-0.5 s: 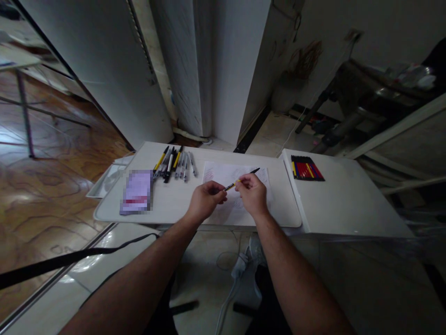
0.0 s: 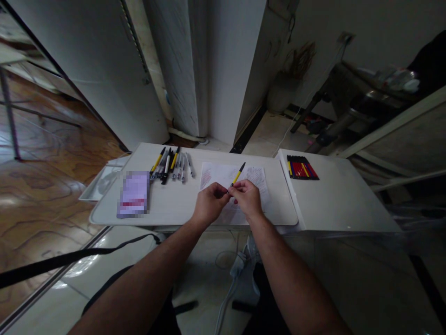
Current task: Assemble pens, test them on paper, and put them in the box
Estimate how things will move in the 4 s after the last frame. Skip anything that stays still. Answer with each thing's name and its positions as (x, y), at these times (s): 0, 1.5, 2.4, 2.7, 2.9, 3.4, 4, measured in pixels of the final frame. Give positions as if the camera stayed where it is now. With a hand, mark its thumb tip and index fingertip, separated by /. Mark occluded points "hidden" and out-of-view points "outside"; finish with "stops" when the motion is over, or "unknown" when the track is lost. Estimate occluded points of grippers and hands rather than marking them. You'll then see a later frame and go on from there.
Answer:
yellow pen with black grip: (237, 177) (319, 163) (316, 166) (315, 166) stops
left hand: (231, 194)/(226, 194) (236, 196)/(232, 196) (236, 196)/(233, 197) (235, 196)/(232, 197) (235, 196)/(233, 197) (235, 200)/(235, 199) (213, 201)/(213, 196)
right hand: (229, 188)/(234, 187) (317, 174)/(318, 172) (316, 174)/(316, 174) (316, 175)/(316, 173) (317, 175)/(316, 173) (304, 171)/(303, 171) (234, 194)/(234, 188)

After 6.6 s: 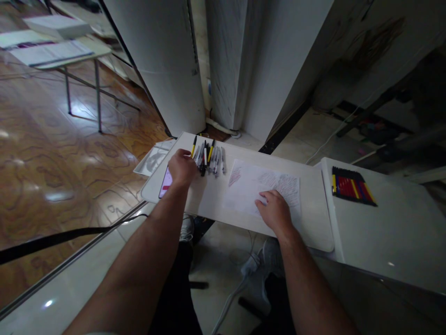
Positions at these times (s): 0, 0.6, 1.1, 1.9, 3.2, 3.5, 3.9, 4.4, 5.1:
yellow pen with black grip: (193, 151) (216, 155) (241, 171) (261, 194) (261, 197) (260, 196) stops
left hand: (187, 159)/(190, 155) (210, 160)/(212, 155) (238, 182)/(240, 178) (253, 200)/(258, 196) (256, 202)/(259, 202) (258, 205)/(255, 203) (252, 203)/(251, 200) (254, 203)/(256, 203) (251, 202)/(251, 199)
right hand: (258, 200)/(259, 194) (259, 200)/(259, 193) (261, 201)/(264, 190) (277, 179)/(277, 184) (276, 182)/(273, 183) (273, 182)/(270, 183) (270, 182)/(272, 187) stops

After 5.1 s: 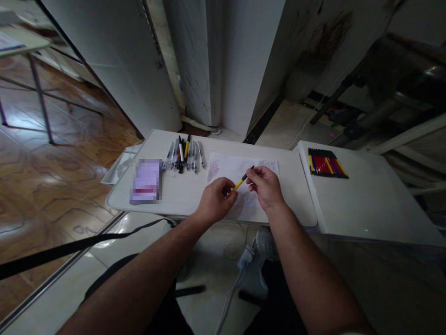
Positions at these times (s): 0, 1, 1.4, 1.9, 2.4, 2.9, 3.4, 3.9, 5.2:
yellow pen with black grip: (239, 183) (239, 187) (241, 186) (240, 187) (239, 186) (238, 185) (237, 185) (237, 185) (223, 179)
black pen grip tip: hidden hidden hidden hidden hidden hidden hidden (253, 167) (238, 182)
thin pen ink refill: hidden hidden hidden hidden hidden hidden hidden (241, 178) (227, 165)
left hand: (234, 192)/(233, 189) (235, 192)/(240, 191) (235, 192)/(237, 189) (235, 192)/(237, 191) (234, 192)/(236, 190) (234, 192)/(234, 189) (233, 191)/(234, 189) (232, 191)/(233, 189) (223, 183)/(224, 182)
right hand: (246, 170)/(252, 172) (248, 172)/(246, 168) (245, 169)/(251, 172) (244, 173)/(246, 170) (240, 175)/(247, 172) (238, 178)/(241, 171) (237, 179)/(240, 174) (243, 172)/(243, 171) (235, 187)/(239, 182)

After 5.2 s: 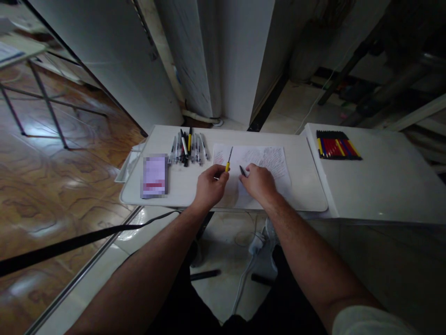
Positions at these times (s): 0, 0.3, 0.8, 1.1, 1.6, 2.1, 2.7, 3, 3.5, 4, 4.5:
yellow pen with black grip: (227, 168) (228, 169) (235, 173) (236, 173) (233, 172) (220, 167) stops
thin pen ink refill: (231, 154) (232, 155) (244, 162) (246, 160) (263, 151) (252, 160) (244, 164) (241, 169) (218, 160) (219, 162) (238, 167)
left hand: (228, 173)/(229, 172) (229, 174)/(231, 172) (235, 177)/(239, 176) (234, 177)/(239, 176) (234, 176)/(235, 174) (223, 173)/(221, 168) (237, 175)/(236, 174) (235, 179)/(235, 179) (218, 172)/(217, 173) (217, 175)/(218, 176) (227, 178)/(228, 178)
right hand: (241, 176)/(245, 171) (243, 169)/(244, 167) (238, 163)/(241, 167) (242, 158)/(244, 163) (263, 146)/(264, 151) (248, 157)/(251, 162) (240, 162)/(243, 167) (241, 160)/(243, 165) (238, 173)/(237, 175) (230, 174)/(231, 176) (235, 164)/(236, 165)

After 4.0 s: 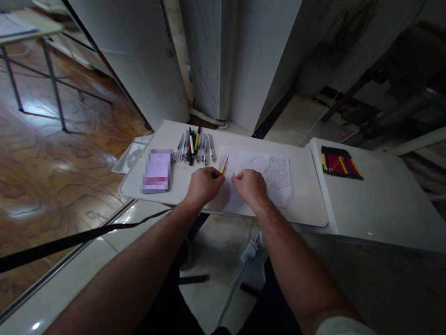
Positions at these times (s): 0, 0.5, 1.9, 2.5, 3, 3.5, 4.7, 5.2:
thin pen ink refill: (225, 165) (244, 172) (253, 177) stops
left hand: (223, 178)/(222, 179) (233, 182)/(232, 182) (220, 180)/(219, 178) (219, 180)/(218, 178) (219, 181)/(218, 178) (219, 181)/(218, 179) (226, 181)/(221, 174) (223, 180)/(219, 174)
right hand: (235, 178)/(236, 181) (242, 169)/(242, 170) (270, 186)/(271, 180) (269, 186)/(271, 180) (269, 186)/(271, 180) (269, 186)/(271, 179) (259, 179)/(260, 175) (259, 181)/(258, 175)

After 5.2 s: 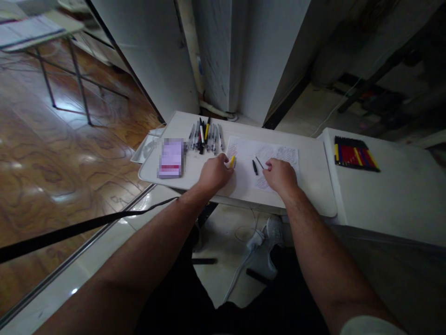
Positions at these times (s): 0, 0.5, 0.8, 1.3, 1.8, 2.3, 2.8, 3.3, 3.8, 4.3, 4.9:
yellow pen with black grip: (232, 163) (231, 162) (231, 162) (229, 158) (238, 159) (244, 162) stops
thin pen ink refill: (261, 165) (262, 163) (262, 164) (267, 160) (275, 146) (272, 147) (259, 154) (257, 157) stops
left hand: (231, 168)/(227, 162) (228, 169)/(225, 164) (228, 169)/(226, 166) (227, 166)/(226, 165) (234, 165)/(234, 164) (238, 168)/(237, 167) stops
right hand: (266, 170)/(266, 164) (269, 168)/(266, 164) (268, 169)/(266, 166) (269, 167)/(267, 162) (270, 150)/(271, 151) (267, 148)/(269, 149) (259, 153)/(260, 149) (258, 152)/(260, 155) stops

